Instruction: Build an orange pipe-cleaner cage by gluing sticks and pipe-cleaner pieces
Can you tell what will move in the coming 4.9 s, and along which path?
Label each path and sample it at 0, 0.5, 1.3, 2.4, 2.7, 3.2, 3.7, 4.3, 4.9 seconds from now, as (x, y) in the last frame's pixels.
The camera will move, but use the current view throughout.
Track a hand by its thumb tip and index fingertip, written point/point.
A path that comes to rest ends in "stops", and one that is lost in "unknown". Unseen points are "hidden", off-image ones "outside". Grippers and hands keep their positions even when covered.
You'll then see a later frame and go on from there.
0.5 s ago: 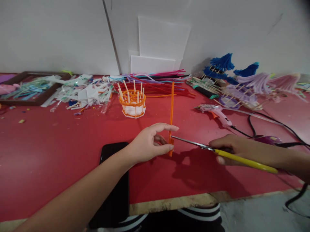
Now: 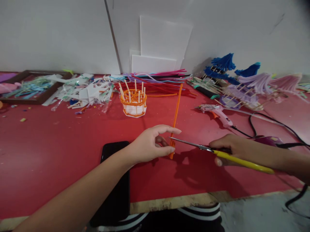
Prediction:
scissors with yellow and red handles: (216, 152) (213, 151) (201, 135) (216, 152) (214, 152) (213, 153) (211, 151) (216, 145) (212, 149)
bunch of orange pipe-cleaner pieces: (176, 120) (172, 118) (163, 112) (175, 127) (174, 127) (175, 127) (167, 124) (163, 120) (170, 128)
left hand: (176, 152)/(179, 135) (172, 147)/(175, 129) (165, 133)/(167, 121) (172, 147)/(176, 134) (171, 147)/(176, 135) (171, 148)/(176, 135) (169, 143)/(171, 128) (166, 132)/(165, 114) (172, 142)/(174, 130)
right hand: (208, 159)/(222, 163) (203, 158)/(222, 159) (204, 139)/(212, 141) (210, 166)/(226, 157) (208, 165)/(225, 157) (205, 165)/(225, 159) (204, 163)/(223, 157) (208, 157)/(225, 153) (205, 161)/(223, 155)

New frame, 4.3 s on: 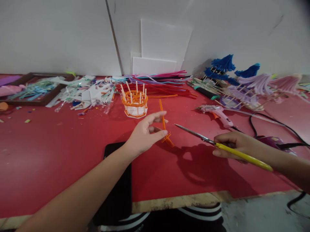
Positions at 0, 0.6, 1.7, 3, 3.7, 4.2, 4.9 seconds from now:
scissors with yellow and red handles: (217, 145) (213, 149) (215, 149) (214, 149) (221, 130) (212, 134) (217, 140)
bunch of orange pipe-cleaner pieces: (164, 121) (170, 128) (173, 132) (171, 133) (173, 126) (171, 130) (174, 130)
left hand: (167, 133)/(166, 114) (173, 142)/(175, 130) (174, 145)/(177, 135) (173, 140)/(176, 132) (174, 149)/(164, 134) (166, 143)/(167, 134) (169, 143)/(171, 135)
right hand: (208, 156)/(225, 153) (206, 161)/(224, 155) (209, 161)/(227, 154) (210, 161)/(226, 154) (215, 141)/(230, 134) (208, 143)/(224, 141) (211, 147)/(227, 148)

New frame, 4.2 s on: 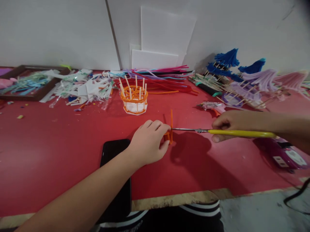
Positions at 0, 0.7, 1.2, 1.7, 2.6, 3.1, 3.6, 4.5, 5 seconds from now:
scissors with yellow and red handles: (213, 131) (218, 138) (219, 139) (213, 134) (212, 142) (214, 146) (216, 151) (207, 138) (211, 137)
left hand: (166, 141)/(167, 132) (169, 140)/(171, 133) (161, 132)/(164, 133) (155, 129)/(159, 127) (167, 141)/(169, 131) (170, 132)/(168, 125) (174, 141)/(176, 134) (177, 139)/(177, 134) (175, 139)/(174, 126)
right hand: (209, 141)/(225, 139) (212, 145)/(228, 146) (211, 148)/(230, 148) (203, 141)/(223, 142) (204, 151)/(224, 150) (206, 158)/(227, 153) (210, 166)/(234, 157) (199, 131)/(204, 133) (180, 116)/(180, 111)

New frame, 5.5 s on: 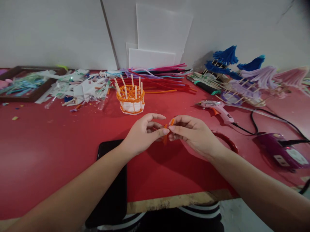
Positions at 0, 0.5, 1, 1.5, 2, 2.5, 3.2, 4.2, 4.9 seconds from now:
scissors with yellow and red handles: (218, 135) (218, 135) (218, 135) (218, 135) (218, 135) (203, 136) (221, 152) (217, 154) (221, 146)
bunch of orange pipe-cleaner pieces: (169, 130) (168, 134) (169, 133) (161, 123) (160, 121) (162, 127) (166, 133) (170, 140) (165, 131)
left hand: (171, 130)/(164, 120) (172, 134)/(164, 121) (175, 142)/(167, 123) (168, 123)/(157, 114) (170, 125)/(156, 115) (166, 131)/(158, 120) (169, 140)/(174, 129) (173, 149)/(178, 137) (168, 142)/(171, 126)
right hand: (169, 128)/(171, 126) (168, 131)/(165, 128) (165, 131)/(165, 134) (163, 138)/(161, 136) (162, 139)/(162, 134) (220, 144)/(220, 147) (214, 163)/(225, 161) (211, 167)/(222, 163) (207, 155)/(229, 155)

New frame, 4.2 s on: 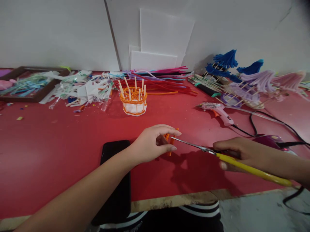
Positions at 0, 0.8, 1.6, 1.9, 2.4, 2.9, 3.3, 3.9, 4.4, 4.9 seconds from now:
scissors with yellow and red handles: (218, 155) (222, 147) (205, 132) (204, 131) (201, 128) stops
bunch of orange pipe-cleaner pieces: (171, 140) (167, 132) stops
long orange pipe cleaner: (159, 93) (159, 93) (159, 93) (159, 93) (159, 93) (158, 90) (218, 60) (186, 98) (166, 137) (167, 137)
left hand: (175, 150)/(180, 138) (170, 143)/(173, 127) (100, 105)/(101, 106) (119, 107)/(118, 112) (166, 142)/(173, 144) (168, 140)/(170, 139) (161, 125)/(161, 126) (164, 116)/(173, 126) (169, 139)/(159, 155) (171, 141)/(162, 157)
right hand: (212, 167)/(222, 164) (208, 156)/(229, 156) (206, 140)/(210, 141) unknown

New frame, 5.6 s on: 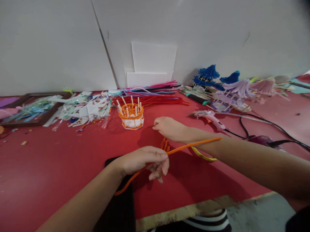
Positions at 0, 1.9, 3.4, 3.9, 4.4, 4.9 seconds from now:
scissors with yellow and red handles: (199, 152) (199, 152) (199, 152) (191, 135) (195, 134) (221, 165)
bunch of orange pipe-cleaner pieces: (165, 145) (165, 145) (163, 153) (167, 139) stops
long orange pipe cleaner: (167, 153) (162, 156) (128, 171) (121, 167) (125, 172) (128, 171)
left hand: (171, 157)/(165, 174) (158, 159)/(158, 185) (151, 135)/(156, 140) (149, 148)/(154, 154) (155, 153)/(158, 153) (151, 155)/(156, 146)
right hand: (157, 128)/(155, 131) (136, 102)/(136, 97) (168, 151)/(158, 156) (195, 138)/(192, 138) (197, 138)/(205, 140) (216, 169)/(233, 188)

